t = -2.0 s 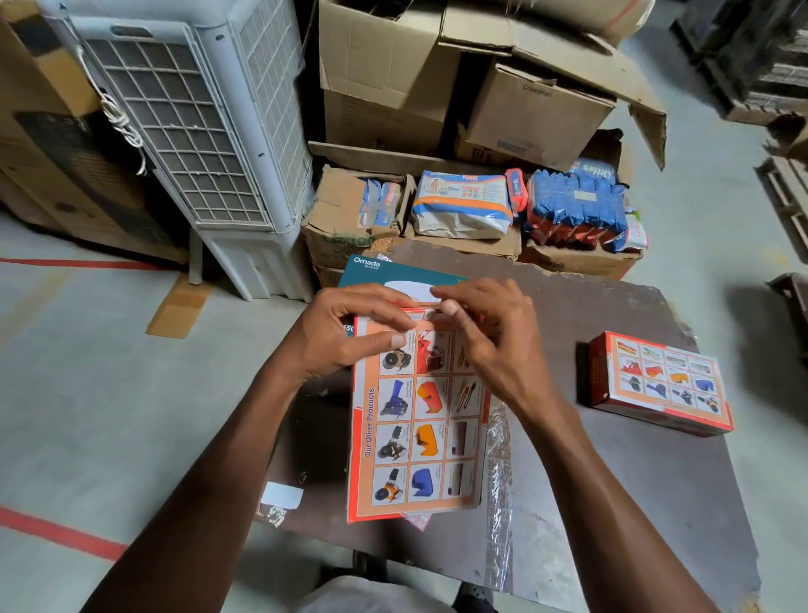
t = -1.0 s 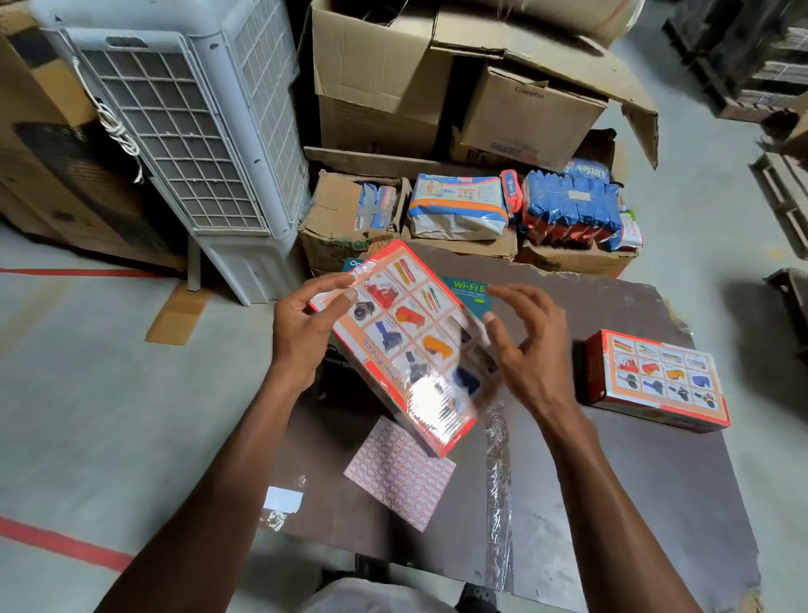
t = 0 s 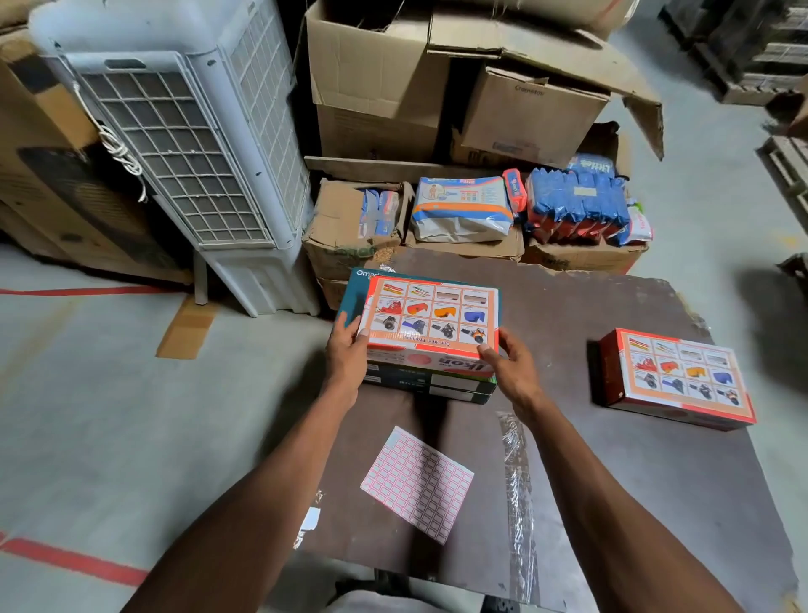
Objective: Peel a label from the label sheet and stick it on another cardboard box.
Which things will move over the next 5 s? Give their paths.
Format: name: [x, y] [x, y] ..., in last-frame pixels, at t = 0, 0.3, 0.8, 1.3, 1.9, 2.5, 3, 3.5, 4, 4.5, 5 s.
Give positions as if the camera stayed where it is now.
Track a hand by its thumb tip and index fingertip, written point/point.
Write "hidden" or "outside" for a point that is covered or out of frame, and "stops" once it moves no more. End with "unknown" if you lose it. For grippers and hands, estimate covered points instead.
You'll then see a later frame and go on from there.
orange and white Ikon box: [428, 324] [432, 322] [434, 315] [440, 301] [439, 301] [434, 302] [429, 317] [422, 322] stops
red and white label sheet: [417, 484] [417, 484] [417, 484] [417, 484] [417, 484] [417, 484] [417, 484] [417, 484] [426, 480] [429, 480] [429, 459]
left hand: [366, 332]/[346, 312] [368, 332]/[362, 314] [372, 332]/[372, 309] [359, 293]/[363, 301] [377, 255]/[383, 291] [369, 336]/[367, 312] [370, 358]/[358, 330] [374, 464]/[371, 450] [399, 477]/[387, 453] [394, 474]/[397, 458] [411, 461]/[411, 439]
right hand: [482, 346]/[486, 330] [480, 347]/[486, 330] [482, 351]/[487, 333] [523, 298]/[490, 317] [503, 269]/[485, 294] [485, 360]/[499, 327] [469, 370]/[486, 339] [463, 477]/[470, 458] [450, 510]/[453, 470] [450, 516]/[453, 472] [440, 462]/[455, 426]

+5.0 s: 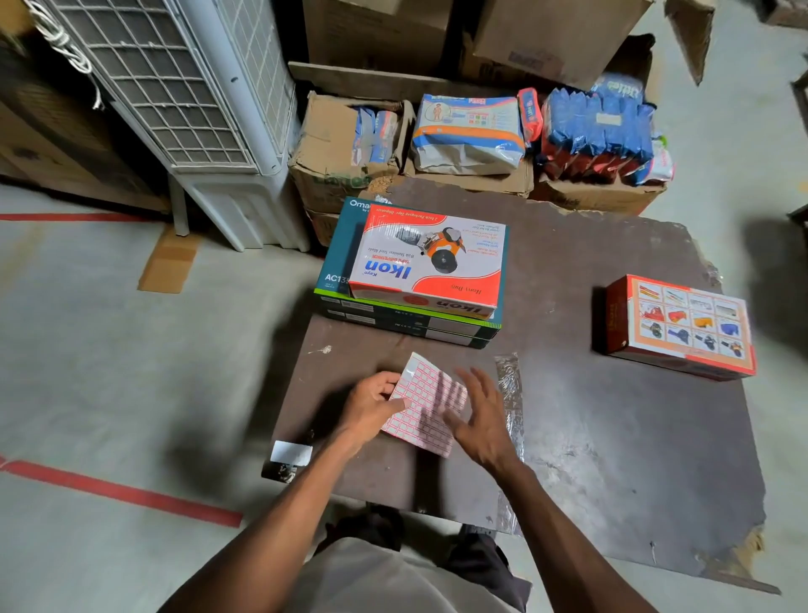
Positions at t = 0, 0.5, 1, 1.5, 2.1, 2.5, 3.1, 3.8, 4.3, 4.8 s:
red and white label sheet: [425, 404] [423, 400] [416, 372] [411, 370] [410, 388] [419, 383] [392, 399] [401, 399] [411, 383] [411, 398]
left hand: [406, 405]/[407, 383] [419, 357]/[419, 338] [412, 335]/[417, 317] [415, 327]/[421, 315] [417, 329]/[425, 316] [414, 329]/[420, 316] [412, 328]/[419, 326] [412, 338]/[418, 333] [392, 336]/[395, 339] [393, 339]/[397, 340]
right hand: [437, 407]/[453, 372] [443, 325]/[469, 287] [435, 332]/[437, 324] [435, 329]/[434, 316] [437, 330]/[432, 320] [438, 328]/[432, 319] [430, 335]/[426, 328] [439, 332]/[430, 334] [448, 328]/[442, 335] [448, 331]/[439, 336]

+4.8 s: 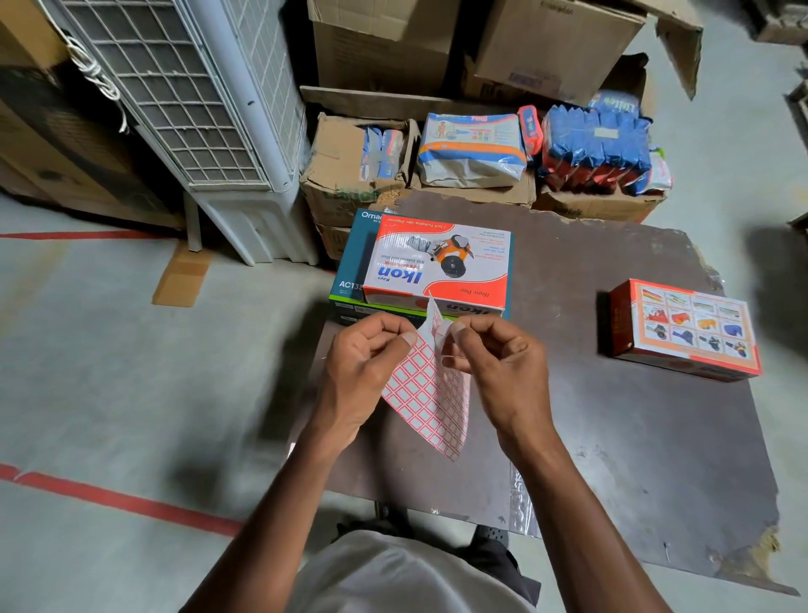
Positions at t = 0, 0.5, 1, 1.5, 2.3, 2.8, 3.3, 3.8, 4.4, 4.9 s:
orange and white Ikon box: [438, 264] [438, 264] [438, 264] [438, 264] [438, 264] [438, 264] [438, 264] [441, 263] [440, 274] [474, 265]
red and white label sheet: [431, 382] [421, 381] [429, 381] [418, 413] stops
small red-bordered label: [451, 330] [442, 331] [449, 329] [446, 354] [469, 325] [486, 312] [524, 319] [509, 307] [518, 288] [531, 243]
left hand: [411, 333]/[414, 334] [419, 333]/[420, 333] [400, 339]/[404, 341] [382, 390]/[387, 389] [462, 324]/[469, 338] [479, 316]/[482, 317] [522, 320]/[521, 320] [485, 263]/[466, 210] [482, 252]/[458, 227] [471, 258]/[439, 186]
right hand: [461, 326]/[452, 330] [445, 325]/[438, 325] [454, 323]/[448, 328] [458, 355]/[447, 359] [478, 326]/[472, 317] [498, 320]/[488, 319] [533, 321]/[524, 324] [511, 311]/[508, 315] [519, 292]/[513, 299] [541, 241]/[536, 260]

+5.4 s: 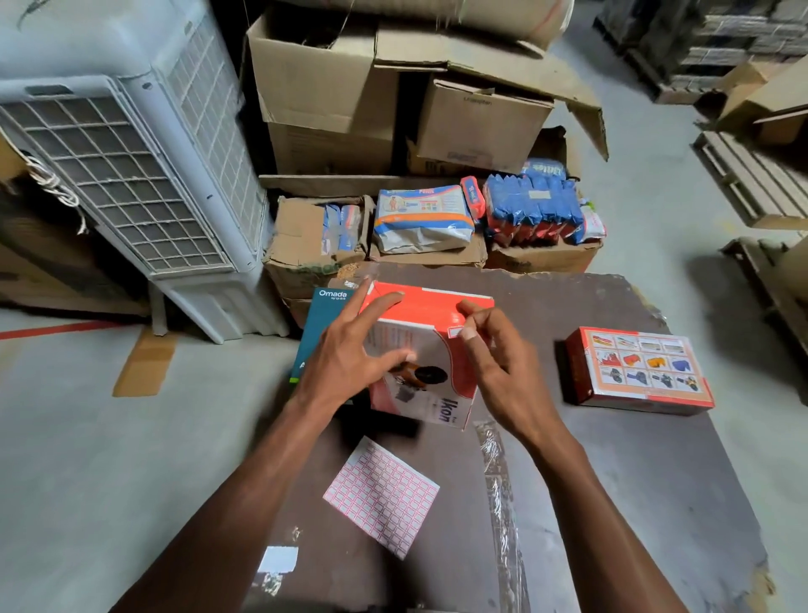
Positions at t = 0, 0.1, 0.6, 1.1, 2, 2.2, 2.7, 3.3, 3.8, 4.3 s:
orange and white Ikon box: [423, 354] [423, 355] [429, 363] [432, 360] [431, 365] [429, 369] [430, 370] [434, 372] [430, 369] [428, 364]
small red-bordered label: [456, 332] [458, 335] [460, 352] [463, 330] [450, 349] [443, 361] [439, 351] [444, 347] [442, 343] [439, 340]
left hand: [415, 355]/[402, 291] [414, 358]/[398, 295] [417, 374]/[403, 306] [413, 377]/[404, 308] [391, 378]/[384, 319] [391, 383]/[385, 322] [392, 384]/[392, 318] [403, 388]/[400, 316] [401, 390]/[395, 314] [403, 385]/[396, 309]
right hand: [466, 324]/[461, 332] [469, 329]/[464, 340] [474, 348]/[474, 356] [466, 323]/[471, 331] [459, 344]/[460, 351] [449, 356]/[451, 360] [445, 349]/[448, 348] [446, 349]/[451, 342] [448, 340]/[463, 288] [446, 337]/[448, 332]

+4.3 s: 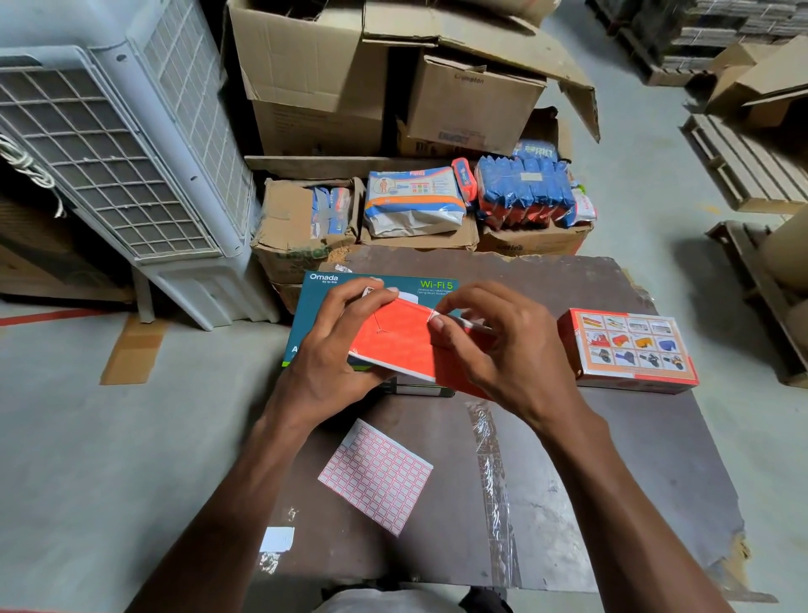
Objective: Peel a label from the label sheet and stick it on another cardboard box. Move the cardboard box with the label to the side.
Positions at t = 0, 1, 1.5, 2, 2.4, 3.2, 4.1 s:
orange and white Ikon box: [422, 344] [411, 355] [421, 340] [428, 342] [483, 345] [654, 329] [650, 332]
left hand: [397, 366]/[389, 288] [409, 338]/[380, 247] [341, 341]/[308, 329] [358, 357]/[349, 344] [412, 345]/[408, 327] [605, 338]/[588, 319] [611, 346]/[574, 319]
right hand: [440, 315]/[443, 311] [436, 336]/[441, 269] [492, 308]/[496, 286] [503, 331]/[491, 330] [556, 345]/[563, 333] [712, 347]/[715, 339] [706, 351]/[722, 339]

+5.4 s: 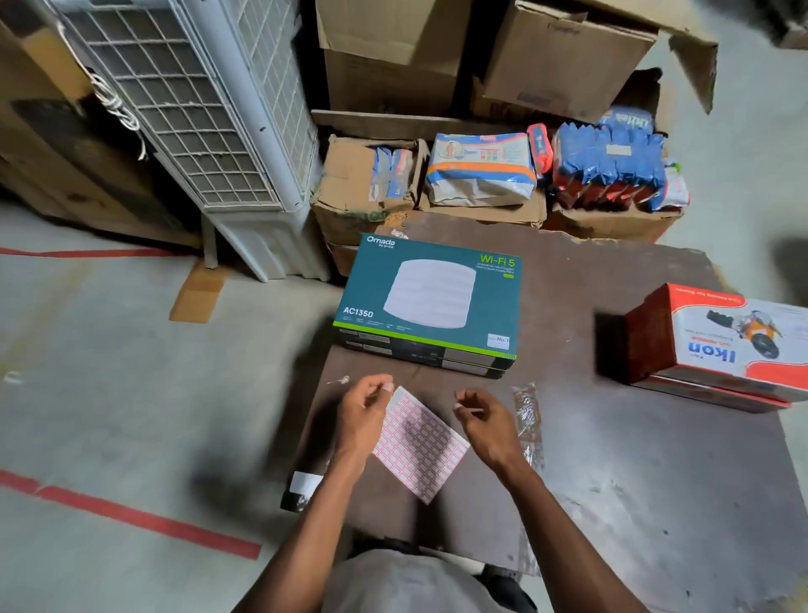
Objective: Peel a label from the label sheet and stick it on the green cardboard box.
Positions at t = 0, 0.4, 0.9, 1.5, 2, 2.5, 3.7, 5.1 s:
red and white label sheet: [417, 444] [414, 442] [416, 443] [399, 417] [403, 390] [414, 381] [407, 405] [415, 413]
left hand: [389, 388]/[394, 382] [380, 431]/[377, 407] [377, 430]/[377, 412] [390, 392]/[390, 385] [403, 369]/[395, 347] [412, 358]/[408, 339] [419, 359]/[402, 334] [427, 364]/[408, 338]
right hand: [458, 409]/[454, 402] [412, 459]/[415, 436] [406, 468]/[403, 442] [406, 394]/[400, 386] [412, 366]/[410, 361] [427, 356]/[421, 348] [429, 359]/[423, 362] [439, 362]/[434, 368]

